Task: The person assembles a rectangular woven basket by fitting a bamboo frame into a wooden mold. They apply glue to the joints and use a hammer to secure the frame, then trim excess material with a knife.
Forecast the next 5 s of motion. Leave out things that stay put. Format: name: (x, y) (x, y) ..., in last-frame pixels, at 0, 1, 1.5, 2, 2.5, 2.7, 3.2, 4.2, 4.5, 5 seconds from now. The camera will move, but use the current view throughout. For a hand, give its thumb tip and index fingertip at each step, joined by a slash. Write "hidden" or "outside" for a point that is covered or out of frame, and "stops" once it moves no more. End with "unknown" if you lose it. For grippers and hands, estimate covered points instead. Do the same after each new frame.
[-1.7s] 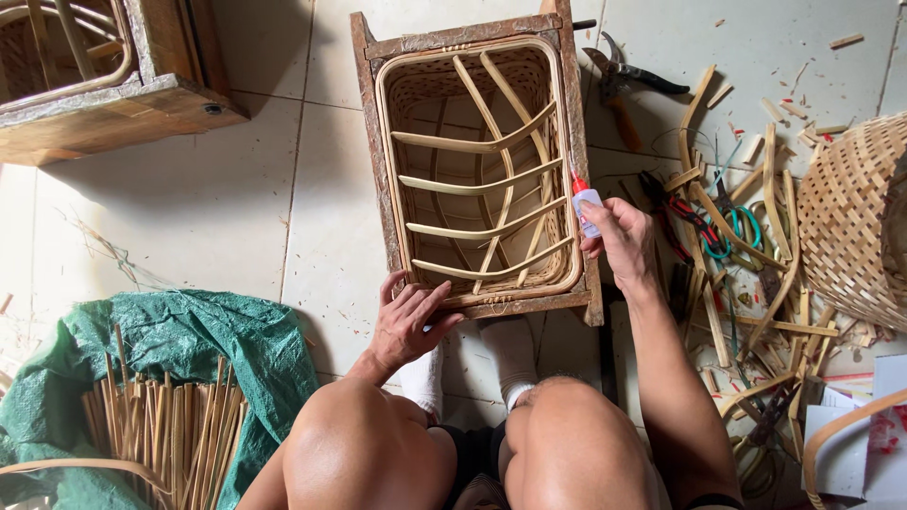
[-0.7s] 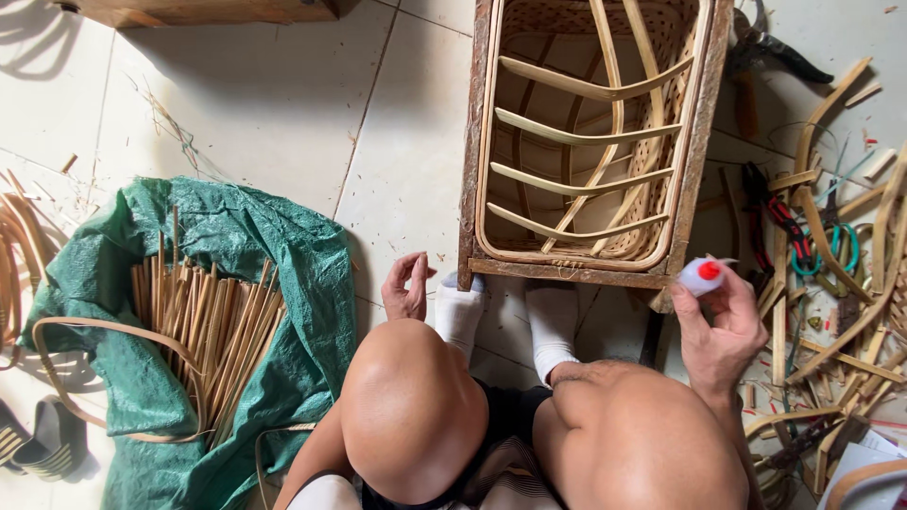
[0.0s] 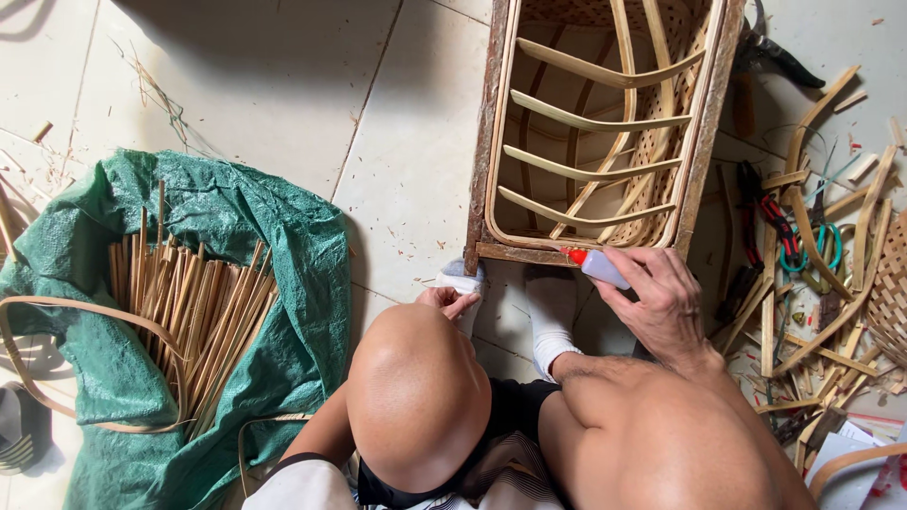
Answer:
small glue bottle with red cap: (601, 266) (698, 288) (651, 215) (739, 209) (719, 224) (729, 224) (741, 241) stops
dark wooden mold with basket: (601, 116) (601, 116) (601, 116) (601, 116) (601, 116) (601, 116) (592, 113) (596, 148) stops
left hand: (443, 286)/(441, 297) (464, 299)/(453, 318) (455, 349)/(446, 363) (455, 285)/(455, 289) (496, 271)/(478, 201) (494, 268)/(475, 199) (468, 261)/(451, 195) outside (294, 68)/outside (261, 46)/(199, 67)
right hand: (602, 283)/(607, 247) (694, 294)/(693, 288) (638, 230)/(661, 198) (742, 201)/(759, 197) (720, 221)/(734, 209) (715, 224)/(742, 219) (657, 307)/(656, 284) (624, 282)/(666, 261) stops

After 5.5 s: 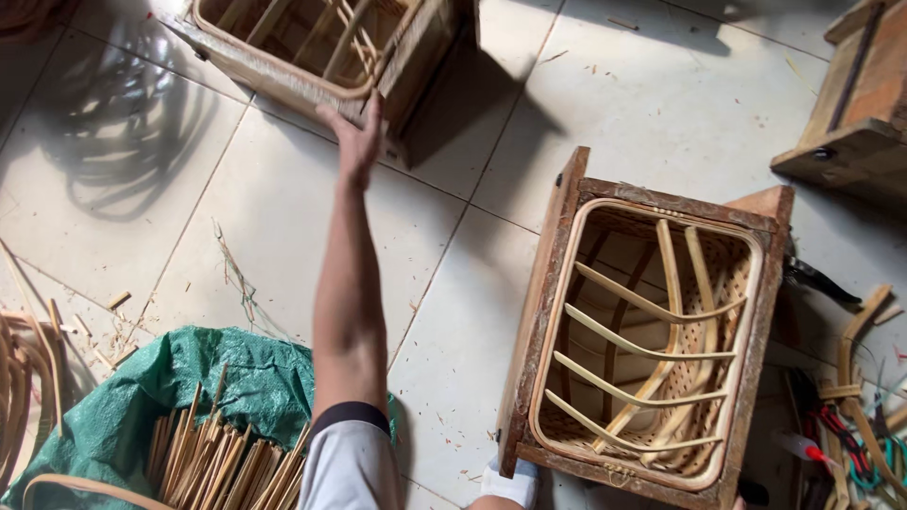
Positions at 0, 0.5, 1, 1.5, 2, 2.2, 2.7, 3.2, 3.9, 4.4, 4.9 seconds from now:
dark wooden mold with basket: (649, 340) (651, 333) (582, 325) (416, 340) (355, 314) (347, 294) (297, 206) (280, 197) stops
weathered wooden mold with basket: (315, 31) (314, 11) stops
pale wooden mold with basket: (857, 99) (857, 99) (857, 99) (857, 99) (857, 99) (857, 99) (857, 99) (857, 99) outside (876, 137) (673, 250)
left hand: (375, 103)/(318, 104) (573, 330)/(533, 277) (496, 342)/(479, 298) (371, 397)/(345, 376) (330, 368)/(289, 379) (325, 356)/(275, 357) (274, 263)/(217, 269) (509, 445)/(505, 410) (547, 449)/(549, 436) (518, 468)/(522, 441) (582, 410)/(599, 360)
right hand: (672, 471)/(720, 447) (670, 488)/(718, 461) (658, 459)/(687, 420) (574, 374)/(560, 317) (508, 270)/(485, 221) (550, 319)/(563, 274) outside/(825, 489) (753, 299)/(814, 257) (869, 126)/outside (755, 214)/(783, 215) (683, 459)/(707, 432)

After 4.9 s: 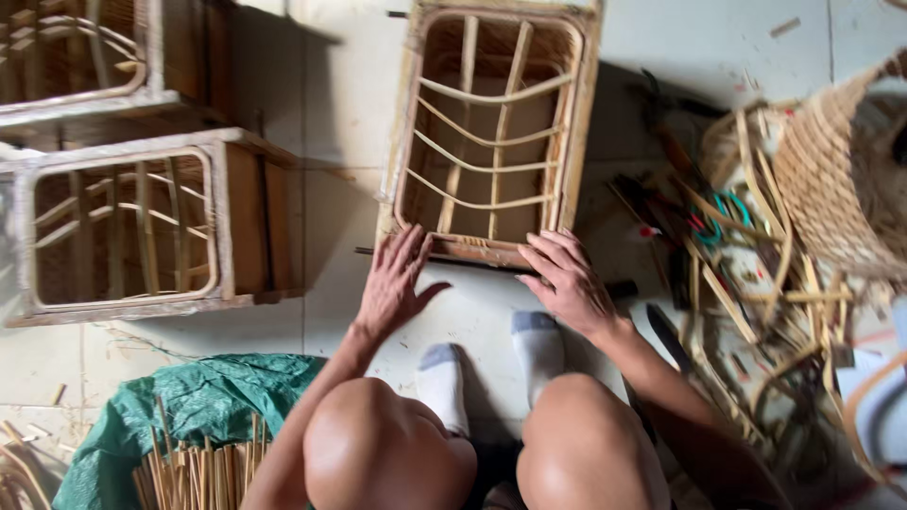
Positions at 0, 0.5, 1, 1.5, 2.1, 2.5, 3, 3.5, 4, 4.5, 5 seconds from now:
pale wooden mold with basket: (490, 127) (474, 169) (462, 180) (456, 177) (453, 167) (458, 171) (459, 172) (472, 169) (483, 168) (483, 168) (457, 175)
ball-peen hammer: (621, 295) (610, 336) (626, 313) (582, 211) (548, 64) (501, 27) (407, 34) (346, 98) (362, 280) (586, 357) (632, 386)
left hand: (447, 287)/(428, 235) (460, 294)/(439, 262) (428, 325)/(456, 294) (425, 323)/(450, 291) (381, 252)/(371, 229) (379, 248)/(371, 226) (375, 244)/(371, 229) (372, 236)/(370, 219) (327, 292)/(367, 274) (432, 328)/(416, 294) (451, 317)/(433, 296)
right hand: (531, 279)/(532, 247) (602, 339)/(618, 329) (621, 332)/(622, 325) (579, 220)/(576, 216) (546, 68)/(547, 77) (501, 32)/(501, 43) (409, 35)/(421, 55) (364, 104)/(371, 113) (398, 290)/(380, 255) (568, 369)/(566, 328) (608, 404)/(620, 377)

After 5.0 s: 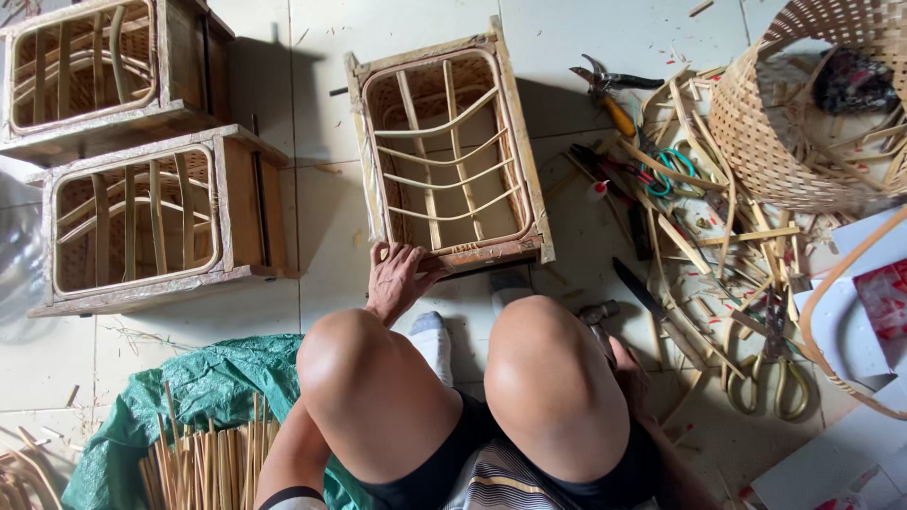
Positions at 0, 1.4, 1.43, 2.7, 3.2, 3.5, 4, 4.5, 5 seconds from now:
small glue bottle with red cap: (598, 188) (613, 178) (609, 169) (420, 71) (449, 65) (446, 68) (469, 64) (488, 58) (514, 56)
pale wooden mold with basket: (446, 156) (468, 174) (469, 175) (468, 174) (468, 175) (466, 177) stops
ball-peen hammer: (607, 340) (583, 337) stops
left hand: (442, 273)/(425, 253) (373, 237)/(377, 233) stops
right hand: (587, 366)/(598, 343) (596, 178)/(617, 170) (591, 169)/(611, 159) (422, 81)/(419, 58) (449, 75)/(449, 54) (449, 73)/(447, 56) (472, 71)/(469, 51) (491, 69)/(489, 44) (517, 64)/(516, 45)

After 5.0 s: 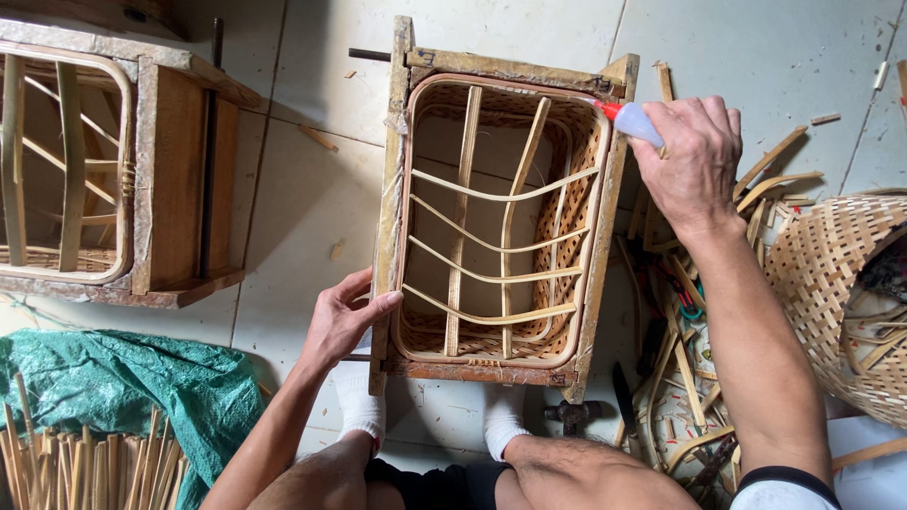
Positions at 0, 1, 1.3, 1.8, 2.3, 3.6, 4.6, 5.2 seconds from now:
small glue bottle with red cap: (633, 123) (613, 211) (610, 246) (603, 257) (598, 320) (590, 401) stops
pale wooden mold with basket: (499, 224) (492, 220) (493, 219) (494, 219) (498, 222) (504, 239) stops
left hand: (395, 300)/(382, 269) (393, 297)/(379, 266) (393, 295)/(381, 264) (393, 296)/(382, 265) (397, 300)/(385, 268) (403, 316)/(388, 278) (396, 366)/(392, 324) (393, 363)/(388, 322)
right hand: (635, 138)/(647, 118) (626, 207)/(612, 223) (621, 245)/(607, 252) (612, 257)/(601, 270) (604, 326)/(593, 333) (593, 403)/(582, 406) (586, 420)/(600, 392) (593, 420)/(599, 395)

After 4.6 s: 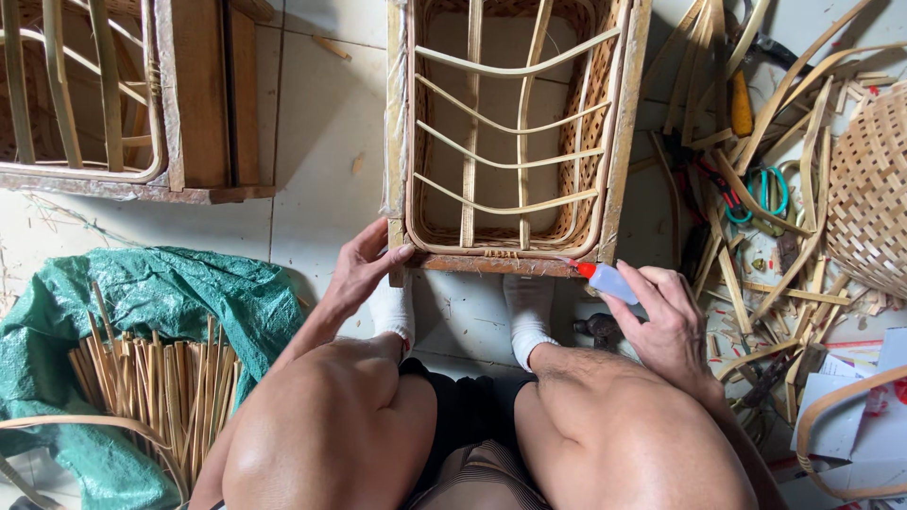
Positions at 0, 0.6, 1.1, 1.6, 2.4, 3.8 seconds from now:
small glue bottle with red cap: (609, 282) (609, 281) (583, 281) (555, 278) (523, 268) (438, 178)
right hand: (608, 300)/(623, 264) (616, 297)/(621, 265) (590, 296)/(593, 267) (563, 294)/(561, 262) (527, 283)/(525, 253) (451, 167)/(429, 156)

